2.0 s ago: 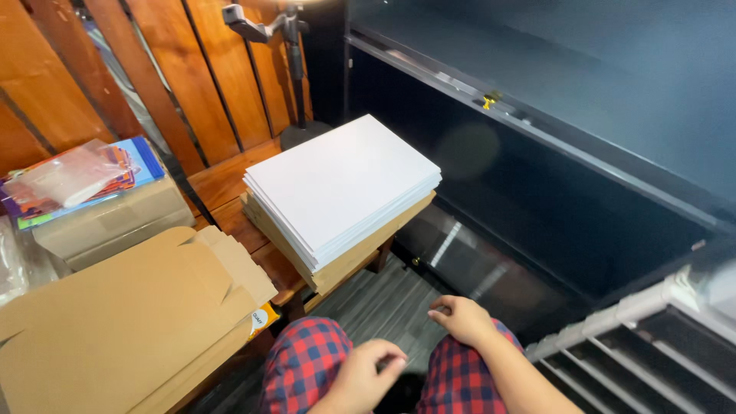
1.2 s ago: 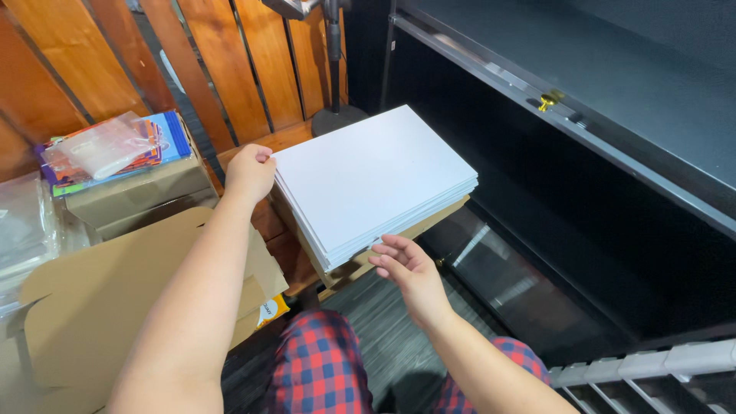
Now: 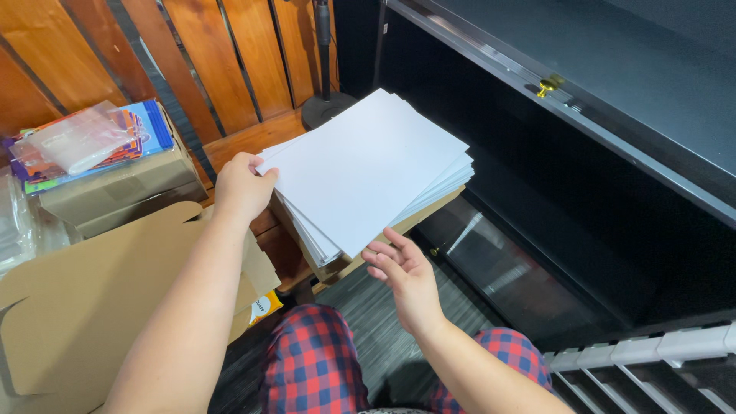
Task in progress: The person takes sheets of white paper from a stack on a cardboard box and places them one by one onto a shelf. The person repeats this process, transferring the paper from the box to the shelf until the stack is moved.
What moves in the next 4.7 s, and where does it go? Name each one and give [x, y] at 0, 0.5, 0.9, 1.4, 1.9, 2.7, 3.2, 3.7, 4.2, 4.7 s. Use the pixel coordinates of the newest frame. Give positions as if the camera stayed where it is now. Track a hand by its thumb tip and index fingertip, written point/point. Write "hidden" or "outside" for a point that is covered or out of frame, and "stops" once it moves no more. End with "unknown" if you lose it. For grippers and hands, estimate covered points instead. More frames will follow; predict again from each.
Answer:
white paper sheet: [366, 167] [369, 168] [373, 162] [503, 106] [679, 97] [723, 101] [712, 105] [724, 105] stops
left hand: [276, 173]/[262, 165] [276, 179]/[267, 164] [286, 201]/[272, 179] [410, 177]/[375, 140] [587, 136]/[550, 105] [646, 120]/[610, 92] [626, 111]/[597, 93] [626, 103]/[612, 90] stops
right hand: [378, 255]/[386, 228] [388, 251]/[405, 231] [412, 250]/[421, 220] [559, 218]/[567, 187] outside outside outside stops

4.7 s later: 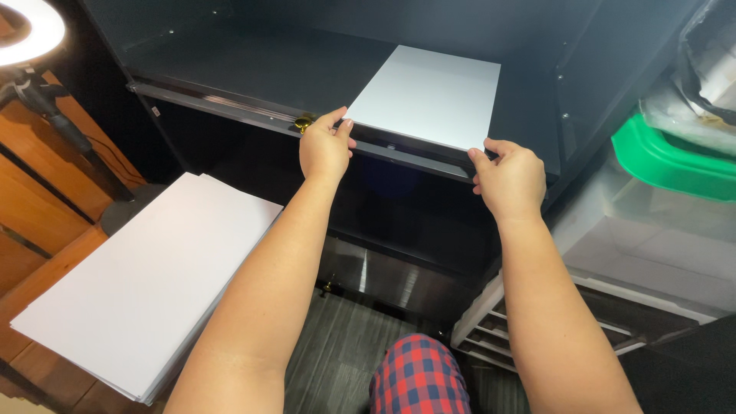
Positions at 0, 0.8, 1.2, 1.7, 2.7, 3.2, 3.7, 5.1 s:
white paper sheet: [153, 274] [153, 274] [153, 274] [153, 274] [169, 270] [170, 278] [168, 276] [307, 118]
left hand: [348, 123]/[343, 115] [349, 123]/[344, 115] [321, 140]/[326, 130] outside [5, 345]/[4, 346] [42, 386]/[31, 369] [85, 400]/[58, 377] [224, 213]/[189, 179]
right hand: [477, 153]/[489, 146] [479, 153]/[489, 146] [468, 156]/[479, 138] [276, 297]/[271, 291] [184, 386]/[194, 340] [224, 355]/[234, 313] [249, 335]/[254, 302] [395, 205]/[398, 176]

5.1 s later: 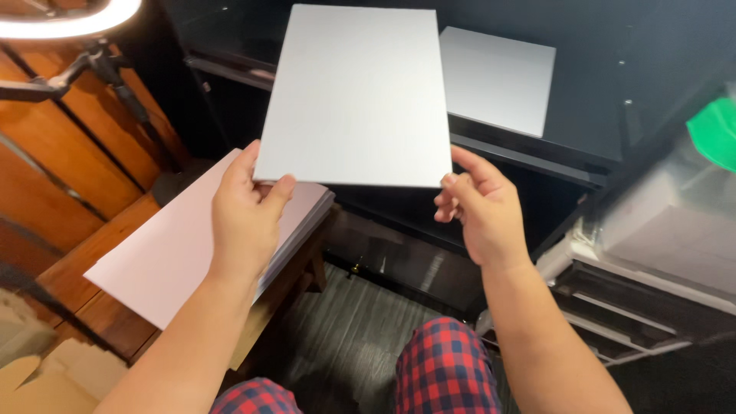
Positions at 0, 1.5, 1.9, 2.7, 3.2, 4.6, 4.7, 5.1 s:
white paper sheet: [360, 92] [482, 81] [487, 72] [486, 72] [484, 71] [449, 89] stops
left hand: [287, 177]/[255, 144] [386, 113]/[385, 105] [394, 104]/[393, 97] [394, 104]/[398, 99] [394, 104]/[399, 100] [73, 257]/[56, 255] [84, 267]/[62, 266] [106, 285]/[81, 279]
right hand: [448, 177]/[450, 149] [521, 146]/[521, 139] [528, 138]/[525, 133] [530, 133]/[529, 130] [536, 130]/[532, 128] [333, 258]/[330, 251] [310, 276]/[307, 268] [244, 330]/[246, 313]

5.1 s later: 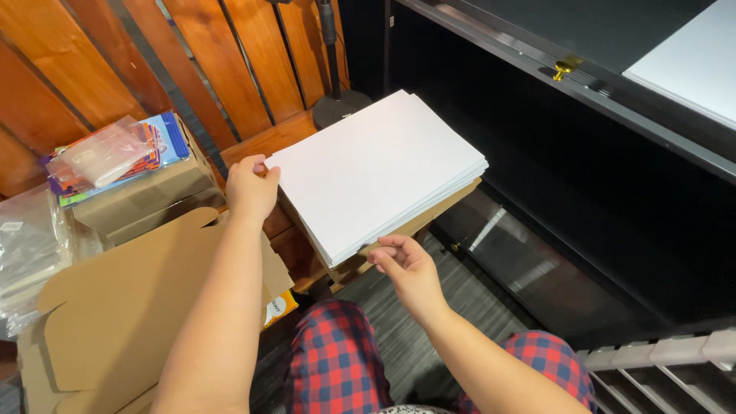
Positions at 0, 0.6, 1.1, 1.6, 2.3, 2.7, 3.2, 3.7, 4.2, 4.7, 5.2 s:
white paper sheet: [375, 169] [375, 168] [375, 181] [380, 172] [383, 166] [387, 163] [486, 85] [721, 61] outside outside outside
left hand: [279, 173]/[264, 161] [284, 180]/[265, 168] [283, 207]/[267, 207] [289, 223]/[281, 223] [302, 228]/[297, 213] [305, 231]/[296, 209] [364, 178]/[353, 147] [551, 99]/[548, 73] [602, 99]/[599, 78] [606, 102]/[608, 77] [618, 87]/[624, 73]
right hand: [376, 254]/[380, 241] [373, 246]/[379, 239] [396, 257]/[411, 245] [429, 242]/[433, 227] [437, 244]/[451, 213] [451, 236]/[452, 200] [575, 202]/[582, 149] outside outside outside outside

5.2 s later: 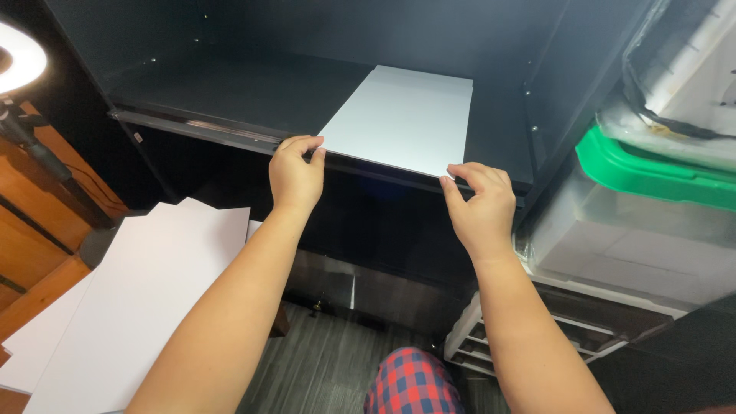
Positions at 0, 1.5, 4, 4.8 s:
left hand: [321, 152]/[321, 141] [332, 142]/[334, 135] outside outside
right hand: [444, 178]/[450, 168] [454, 162]/[457, 158] [210, 368]/[217, 341] [223, 374]/[240, 324]

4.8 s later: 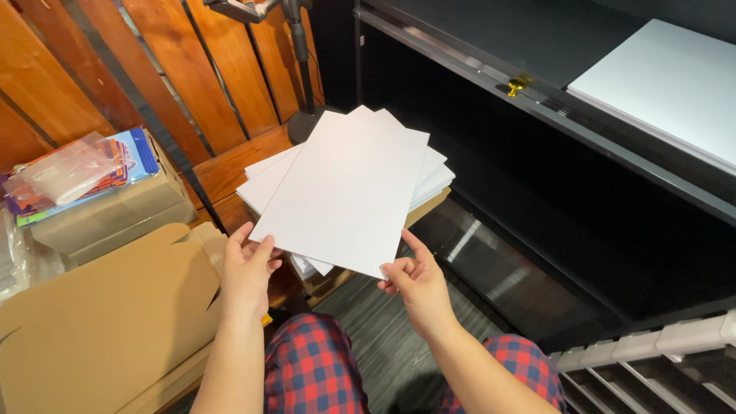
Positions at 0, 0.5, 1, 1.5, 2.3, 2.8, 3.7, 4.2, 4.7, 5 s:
white paper sheet: [347, 189] [348, 188] [345, 172] [445, 103] [705, 100] [709, 105] [735, 96] outside stops
left hand: [271, 237]/[248, 228] [276, 240]/[256, 225] [273, 245]/[253, 227] [356, 183]/[328, 157] [575, 123]/[551, 98] [580, 120]/[553, 99] [579, 122]/[571, 95] [596, 137]/[582, 90] [598, 136]/[584, 91] [595, 128]/[583, 79]
right hand: [384, 267]/[404, 234] [386, 268]/[403, 238] [403, 257]/[411, 223] [515, 209]/[528, 168] outside outside outside outside outside outside

